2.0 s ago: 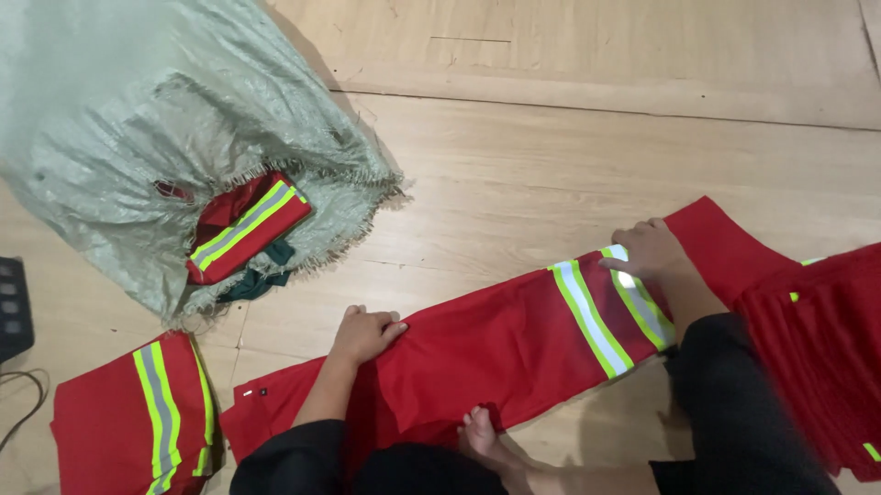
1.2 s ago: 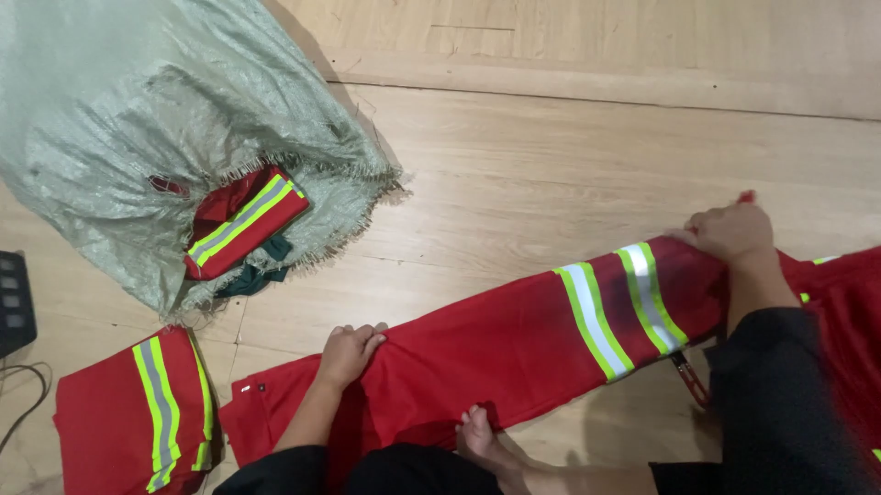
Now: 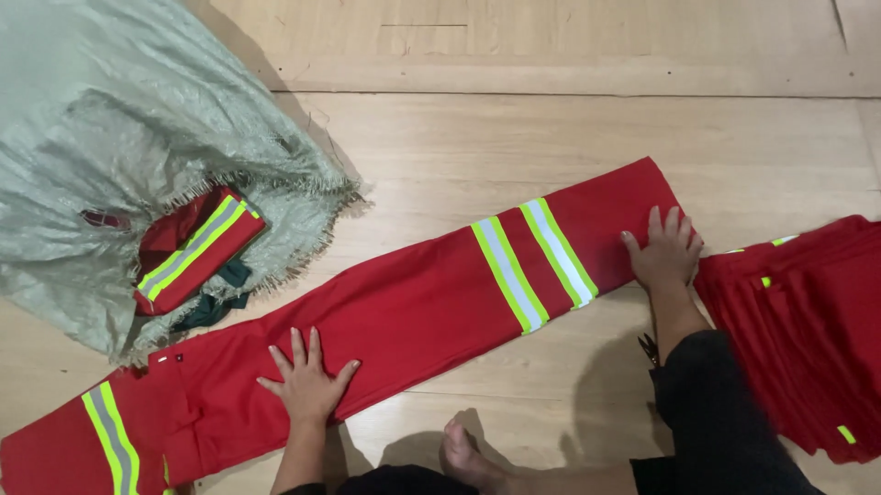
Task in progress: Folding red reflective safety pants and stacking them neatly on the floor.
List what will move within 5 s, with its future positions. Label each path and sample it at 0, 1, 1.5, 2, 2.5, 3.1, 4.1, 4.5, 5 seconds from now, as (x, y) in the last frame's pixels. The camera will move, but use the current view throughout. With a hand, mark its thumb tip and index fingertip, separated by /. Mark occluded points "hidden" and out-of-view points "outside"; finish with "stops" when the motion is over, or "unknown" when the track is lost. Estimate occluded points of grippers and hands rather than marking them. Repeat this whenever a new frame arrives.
red reflective safety pants: (434, 305) (427, 301) (486, 296) (492, 291) (493, 294) (478, 296) (459, 287) (465, 291) (469, 298)
left hand: (357, 358)/(312, 327) (341, 359)/(298, 327) (320, 367)/(288, 342) (213, 335)/(216, 344) (224, 344)/(227, 360) (300, 404)/(264, 383) (346, 350)/(326, 305) (356, 407)/(341, 361) (268, 439)/(269, 398)
right hand: (625, 230)/(658, 206) (637, 223)/(661, 228) (561, 238)/(594, 207) (548, 263)/(577, 229) (550, 264)/(578, 230) (482, 307)/(489, 273) (626, 206)/(657, 183) (608, 305)/(594, 266) (657, 307)/(650, 272)

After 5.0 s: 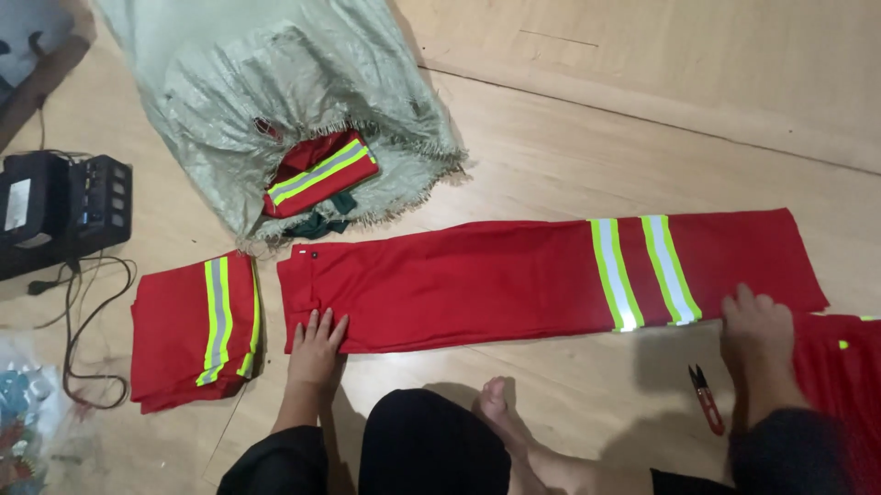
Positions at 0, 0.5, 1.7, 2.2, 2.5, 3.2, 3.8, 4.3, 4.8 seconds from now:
red reflective safety pants: (544, 279) (529, 298) (574, 276) (566, 285) (567, 282) (574, 275) (570, 277) (566, 284) (561, 303)
left hand: (337, 347)/(347, 314) (262, 342)/(269, 325) (327, 329)/(327, 319) (343, 329)/(340, 336) (332, 307)/(322, 306) (265, 291)/(277, 298) (296, 288)/(301, 284) (334, 315)/(335, 314) (356, 360)/(367, 360)
right hand: (725, 338)/(726, 304) (834, 253)/(832, 242) (639, 302)/(667, 272) (607, 311)/(631, 286) (605, 311)/(630, 285) (604, 308)/(630, 284) (603, 309)/(630, 285) (604, 310)/(631, 286) (382, 293)/(380, 284)

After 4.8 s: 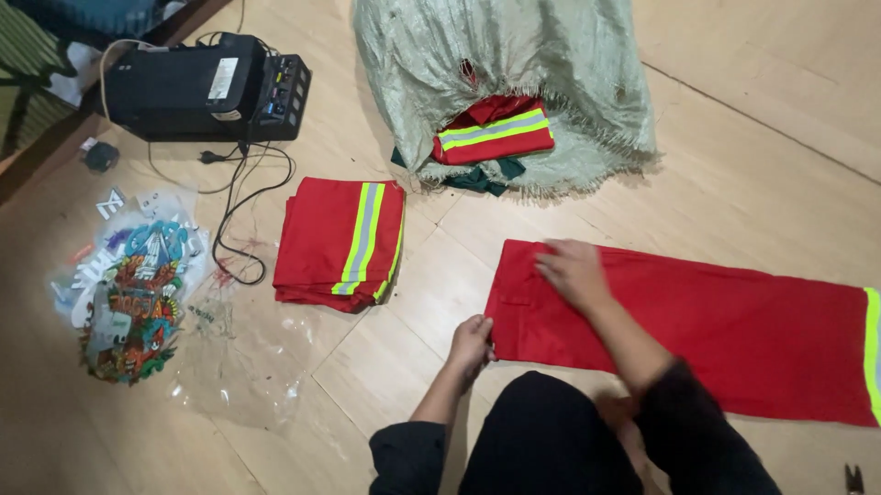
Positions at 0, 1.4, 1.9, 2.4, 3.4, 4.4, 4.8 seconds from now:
red reflective safety pants: (757, 344) (767, 339) (711, 331) (692, 328) (682, 311) (651, 301) (687, 306)
left hand: (491, 322)/(499, 326) (526, 321)/(500, 311) (445, 293)/(431, 279) (566, 320)/(553, 282) (564, 293)/(546, 250) (540, 290)/(518, 249) (545, 304)/(527, 264)
right hand: (544, 268)/(543, 258) (552, 303)/(559, 273) (651, 282)/(678, 259) (618, 335)/(638, 302) (687, 329)/(687, 336) outside outside

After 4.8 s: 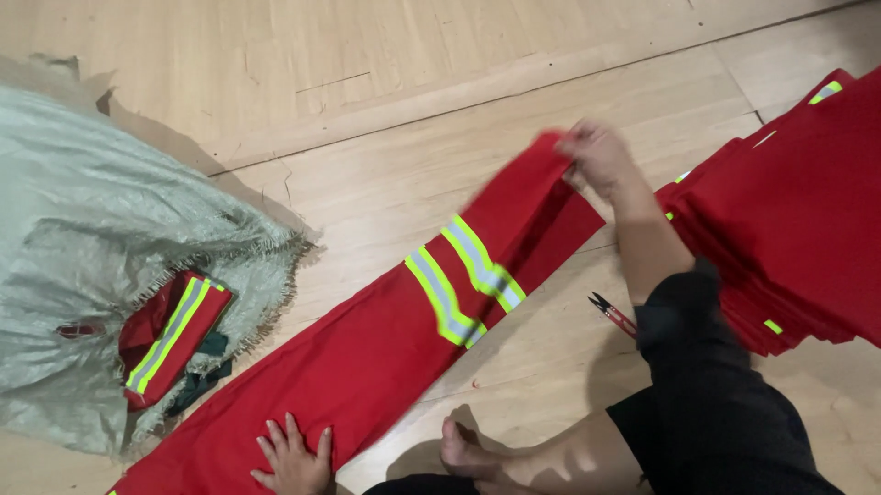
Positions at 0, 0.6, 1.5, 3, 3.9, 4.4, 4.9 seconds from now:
left hand: (326, 426)/(285, 412) (330, 439)/(283, 419) (326, 425)/(332, 419) (380, 423)/(320, 389) (379, 410)/(336, 375) stops
right hand: (556, 152)/(568, 151) (589, 199)/(599, 186) (544, 177)/(546, 155) (531, 238)/(561, 209) (437, 239)/(436, 234) (435, 208)/(437, 210) (446, 278)/(455, 238)

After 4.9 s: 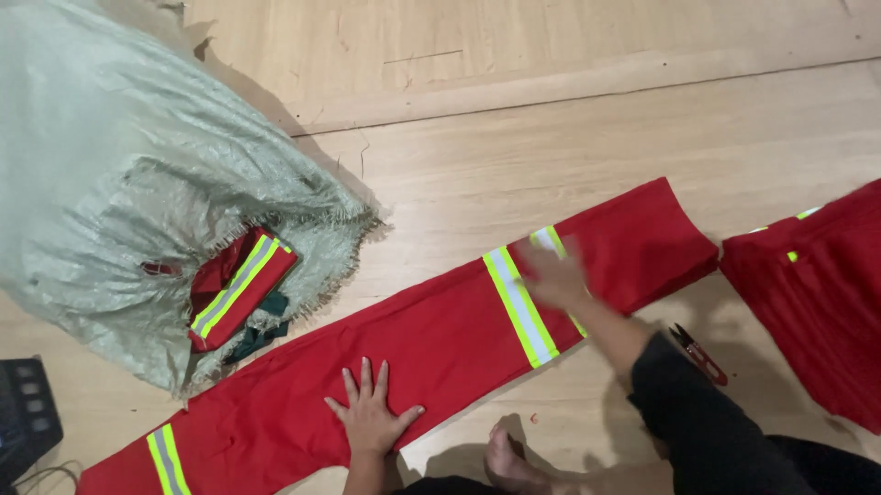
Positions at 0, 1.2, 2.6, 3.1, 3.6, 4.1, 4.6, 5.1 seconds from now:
red reflective safety pants: (447, 337) (520, 324) (435, 359) (428, 359) (461, 346) (430, 349) stops
left hand: (423, 404)/(384, 361) (577, 330)/(555, 285) (332, 381)/(321, 368) (346, 365)/(334, 354) (400, 294)/(393, 269) (341, 339)/(333, 317) (353, 390)/(356, 391) (356, 394)/(341, 394)
right hand: (515, 282)/(529, 242) (715, 175)/(710, 154) (574, 351)/(600, 324) (552, 363)/(585, 321) (542, 350)/(589, 320) (571, 338)/(571, 333) (577, 340)/(583, 323) (576, 338)/(571, 325)

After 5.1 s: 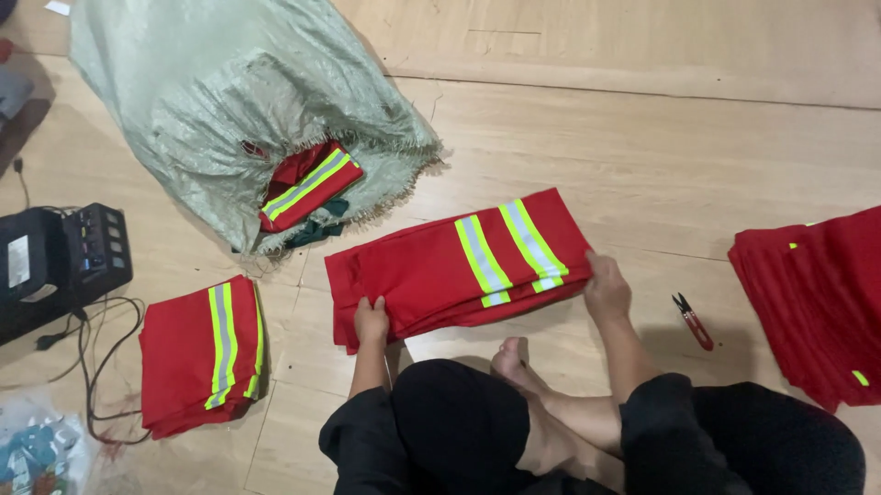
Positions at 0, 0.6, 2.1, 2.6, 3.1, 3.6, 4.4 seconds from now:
red reflective safety pants: (458, 268) (453, 271) (504, 251) (556, 253) (499, 238) (512, 244) (571, 242)
left hand: (383, 298)/(368, 299) (396, 299)/(380, 280) (465, 263)/(451, 241) (567, 225)/(551, 213) (557, 285)/(525, 280) (543, 271)/(551, 278) (522, 248)/(516, 252)
right hand: (589, 271)/(587, 260) (564, 274)/(571, 249) (601, 252)/(599, 245) (655, 236)/(655, 225) (488, 208)/(513, 181) (562, 254)/(573, 247) (612, 297)/(625, 258)

